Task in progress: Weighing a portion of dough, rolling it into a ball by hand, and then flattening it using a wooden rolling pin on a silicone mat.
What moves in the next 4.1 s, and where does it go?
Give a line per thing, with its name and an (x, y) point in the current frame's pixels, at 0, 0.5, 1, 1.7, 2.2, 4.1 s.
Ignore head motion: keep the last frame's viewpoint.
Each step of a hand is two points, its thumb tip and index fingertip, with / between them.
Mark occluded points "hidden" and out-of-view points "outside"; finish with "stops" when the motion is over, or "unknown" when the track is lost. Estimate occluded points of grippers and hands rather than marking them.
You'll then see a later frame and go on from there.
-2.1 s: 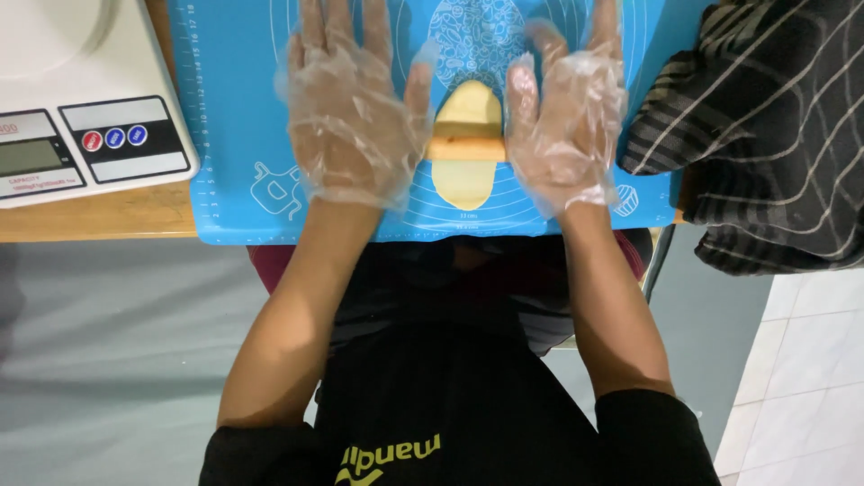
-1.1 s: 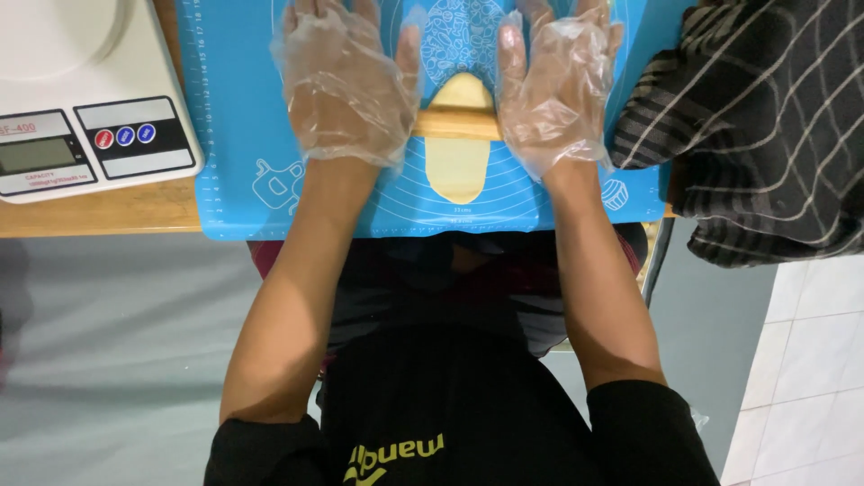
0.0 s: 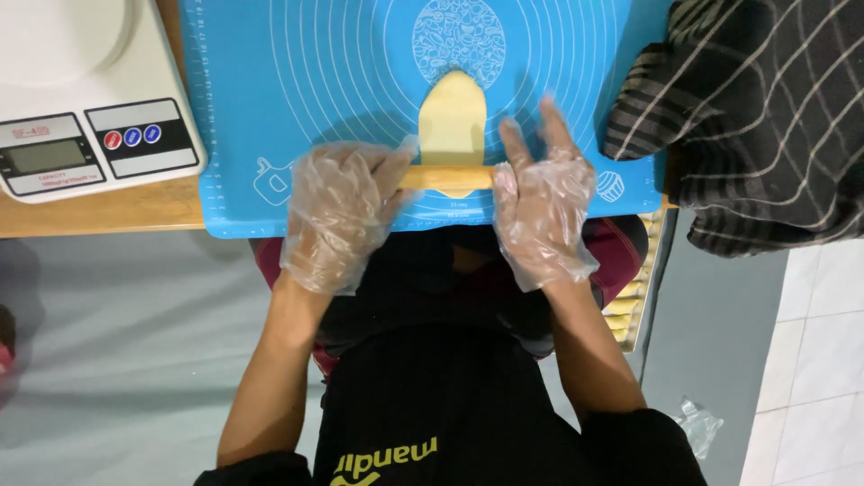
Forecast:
wooden rolling pin: (448, 177) (468, 105) (451, 108) (461, 145) (458, 91) (460, 110)
left hand: (409, 193)/(404, 167) (411, 85)/(396, 84) outside (434, 109)/(391, 106) (440, 23)/outside (310, 24)/(344, 20)
right hand: (570, 155)/(538, 122) (547, 59)/(547, 105) (506, 18)/outside (516, 109)/(512, 118) (504, 41)/(524, 89) (509, 57)/outside

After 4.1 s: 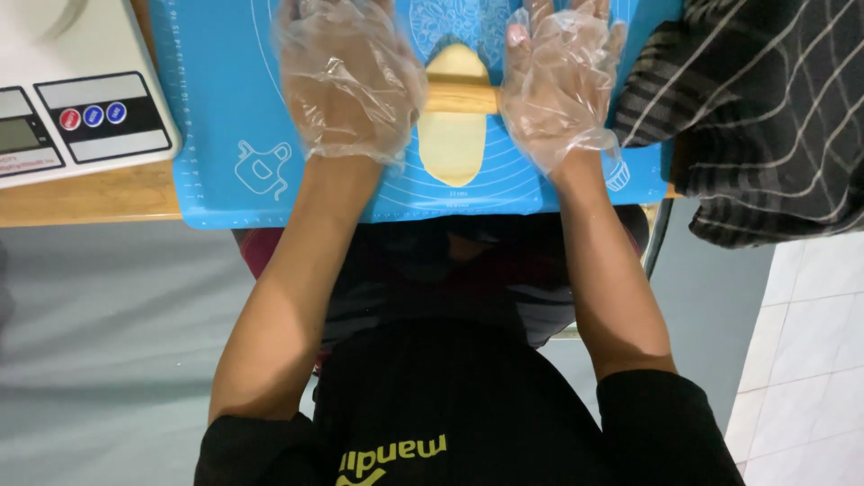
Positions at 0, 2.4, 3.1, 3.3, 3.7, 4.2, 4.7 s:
wooden rolling pin: (460, 97) (453, 161) (451, 168) (456, 166) (453, 138) (454, 109) (455, 121)
left hand: outside (380, 135)/(376, 80) (376, 141)/(368, 87) (382, 113)/(357, 49) (380, 75)/outside (389, 21)/outside (384, 34)/outside
right hand: (514, 40)/outside (513, 146)/(527, 91) (555, 147)/(543, 99) (513, 131)/(520, 75) (501, 70)/outside (509, 21)/outside (505, 36)/outside

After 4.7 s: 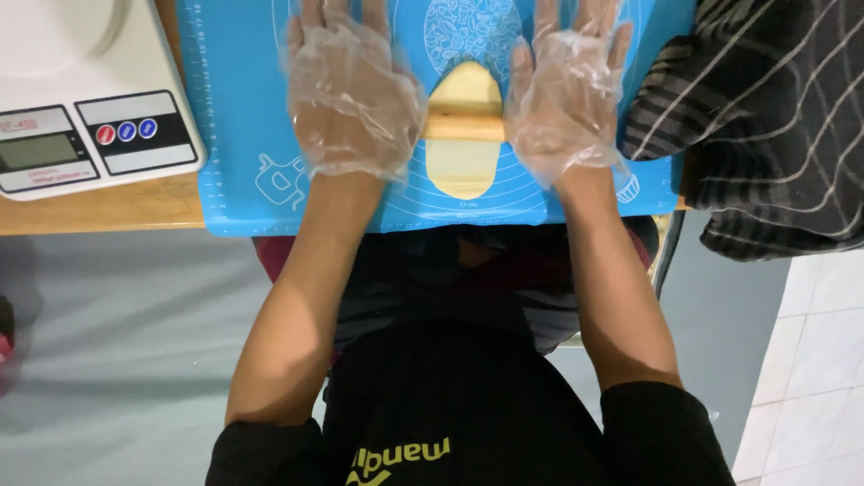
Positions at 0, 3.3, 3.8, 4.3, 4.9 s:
wooden rolling pin: (464, 127) (457, 114) (458, 148) (452, 160) (598, 44)
left hand: (396, 41)/outside (347, 36)/outside (394, 106)/(374, 43) (432, 212)/(421, 187) (452, 213)/(444, 210)
right hand: (516, 43)/outside (490, 26)/outside (516, 145)/(527, 93) (495, 168)/(490, 141) (621, 134)/(615, 108)

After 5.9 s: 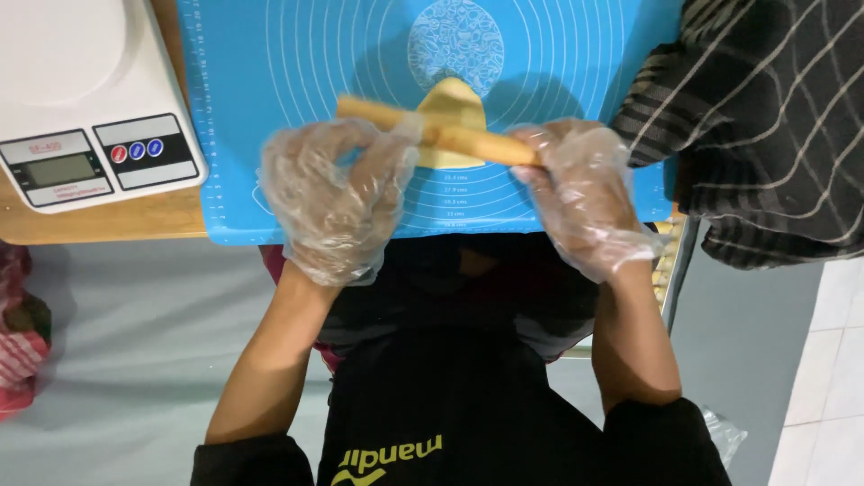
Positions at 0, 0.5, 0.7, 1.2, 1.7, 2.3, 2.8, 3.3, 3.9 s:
wooden rolling pin: (466, 139) (446, 158) (443, 153) (445, 140) (449, 131) (447, 149) (444, 163) (444, 177) (445, 181)
pale yellow dough piece: (450, 119) (441, 124) (440, 119) (442, 119) (446, 115) (443, 122) (438, 127) (440, 132) (443, 137)
left hand: (419, 132)/(408, 113) (426, 85)/(362, 2) (422, 83)/(361, 7) (414, 57)/(356, 17) (411, 36)/(358, 20) (404, 67)/outside (392, 99)/(354, 26) (382, 138)/(352, 77) (383, 141)/(351, 71)
right hand: (518, 160)/(511, 135) (478, 120)/(503, 54) (467, 102)/(490, 30) (468, 71)/outside (478, 42)/outside (478, 76)/outside (476, 99)/(528, 18) (484, 123)/(523, 50) (479, 130)/(520, 57)

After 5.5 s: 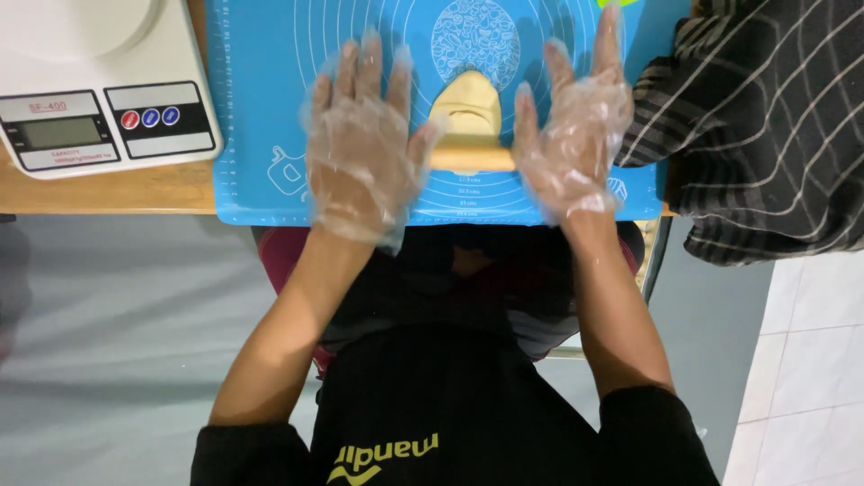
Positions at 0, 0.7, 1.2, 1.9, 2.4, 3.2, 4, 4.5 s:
wooden rolling pin: (470, 158) (471, 122) (470, 115) (474, 117) (472, 131) (467, 160) (464, 164) (465, 113)
left hand: (440, 119)/(400, 41) (441, 42)/outside (435, 16)/outside (429, 29)/outside (428, 51)/outside (415, 97)/(378, 27) (411, 101)/(366, 34) (422, 18)/outside
right hand: (523, 80)/(558, 51) (521, 26)/outside (524, 8)/outside (530, 15)/outside (529, 42)/outside (521, 94)/(539, 95) (511, 96)/(545, 62) (528, 14)/outside

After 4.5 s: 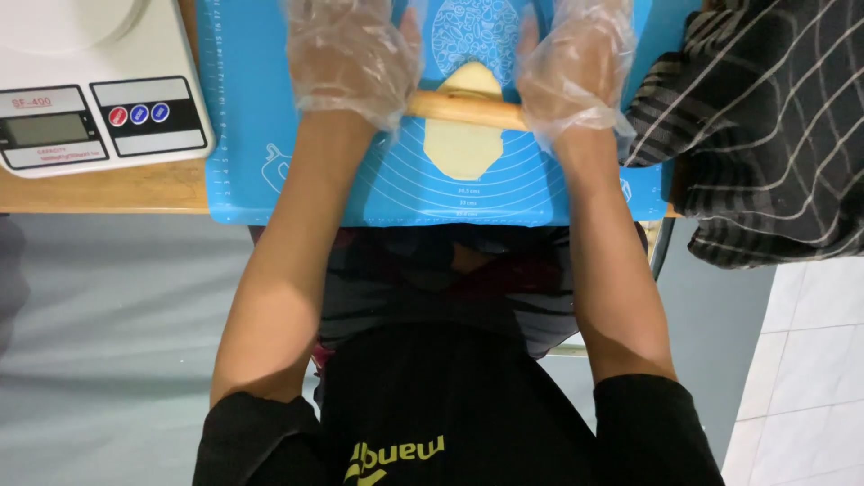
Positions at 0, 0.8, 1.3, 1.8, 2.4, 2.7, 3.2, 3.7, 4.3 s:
wooden rolling pin: (466, 109) (459, 152) (457, 162) (460, 164) (462, 158) (459, 172) (465, 138) (475, 145) (473, 166)
left hand: (421, 9)/outside (368, 96)/(376, 15) (406, 119)/(376, 42) (392, 88)/(370, 10) (416, 60)/outside (406, 90)/(388, 7) (417, 35)/outside (421, 68)/outside (404, 123)/(391, 48)
right hand: (533, 5)/outside (520, 94)/(548, 32) (525, 114)/(540, 63) (522, 114)/(531, 115) (508, 98)/(528, 37) (513, 124)/(525, 72) (517, 50)/outside (531, 55)/outside (531, 108)/(540, 55)

